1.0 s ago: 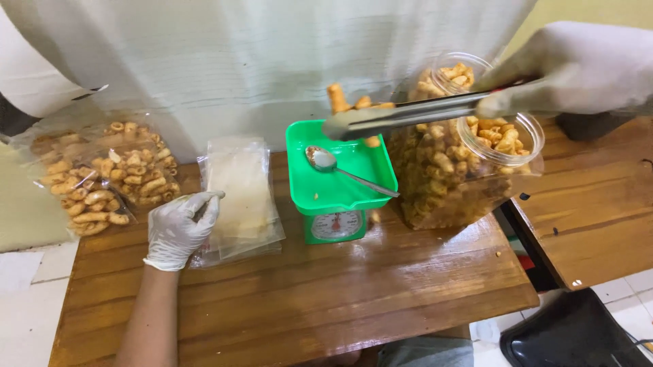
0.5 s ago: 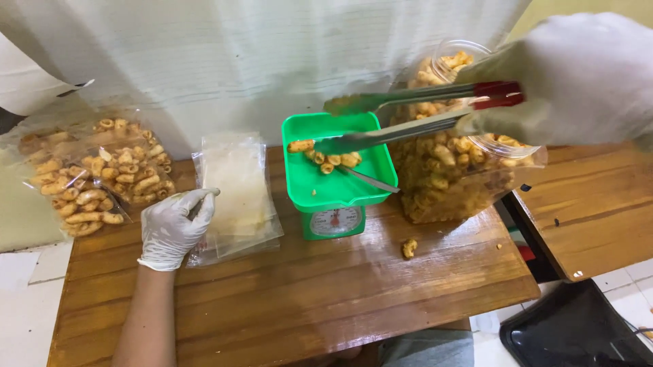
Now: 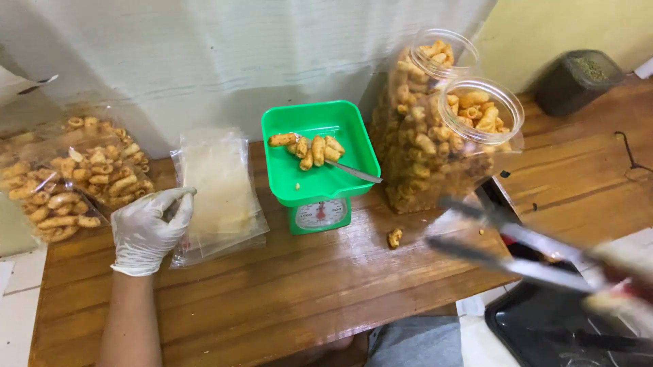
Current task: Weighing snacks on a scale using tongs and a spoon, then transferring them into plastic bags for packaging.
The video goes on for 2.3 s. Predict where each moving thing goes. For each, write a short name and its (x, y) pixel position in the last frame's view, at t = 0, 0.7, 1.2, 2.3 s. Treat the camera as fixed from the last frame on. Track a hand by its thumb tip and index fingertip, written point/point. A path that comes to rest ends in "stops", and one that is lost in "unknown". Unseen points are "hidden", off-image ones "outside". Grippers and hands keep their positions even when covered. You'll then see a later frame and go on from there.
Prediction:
metal tongs with red handle: (531, 255) (456, 267) (469, 269) (484, 305)
single tube-shaped snack piece: (394, 238) (396, 239) (409, 255) (427, 270)
right hand: (575, 302)/(569, 259) (486, 301)/(492, 267) (492, 300)/(497, 273) (509, 344)/(516, 313)

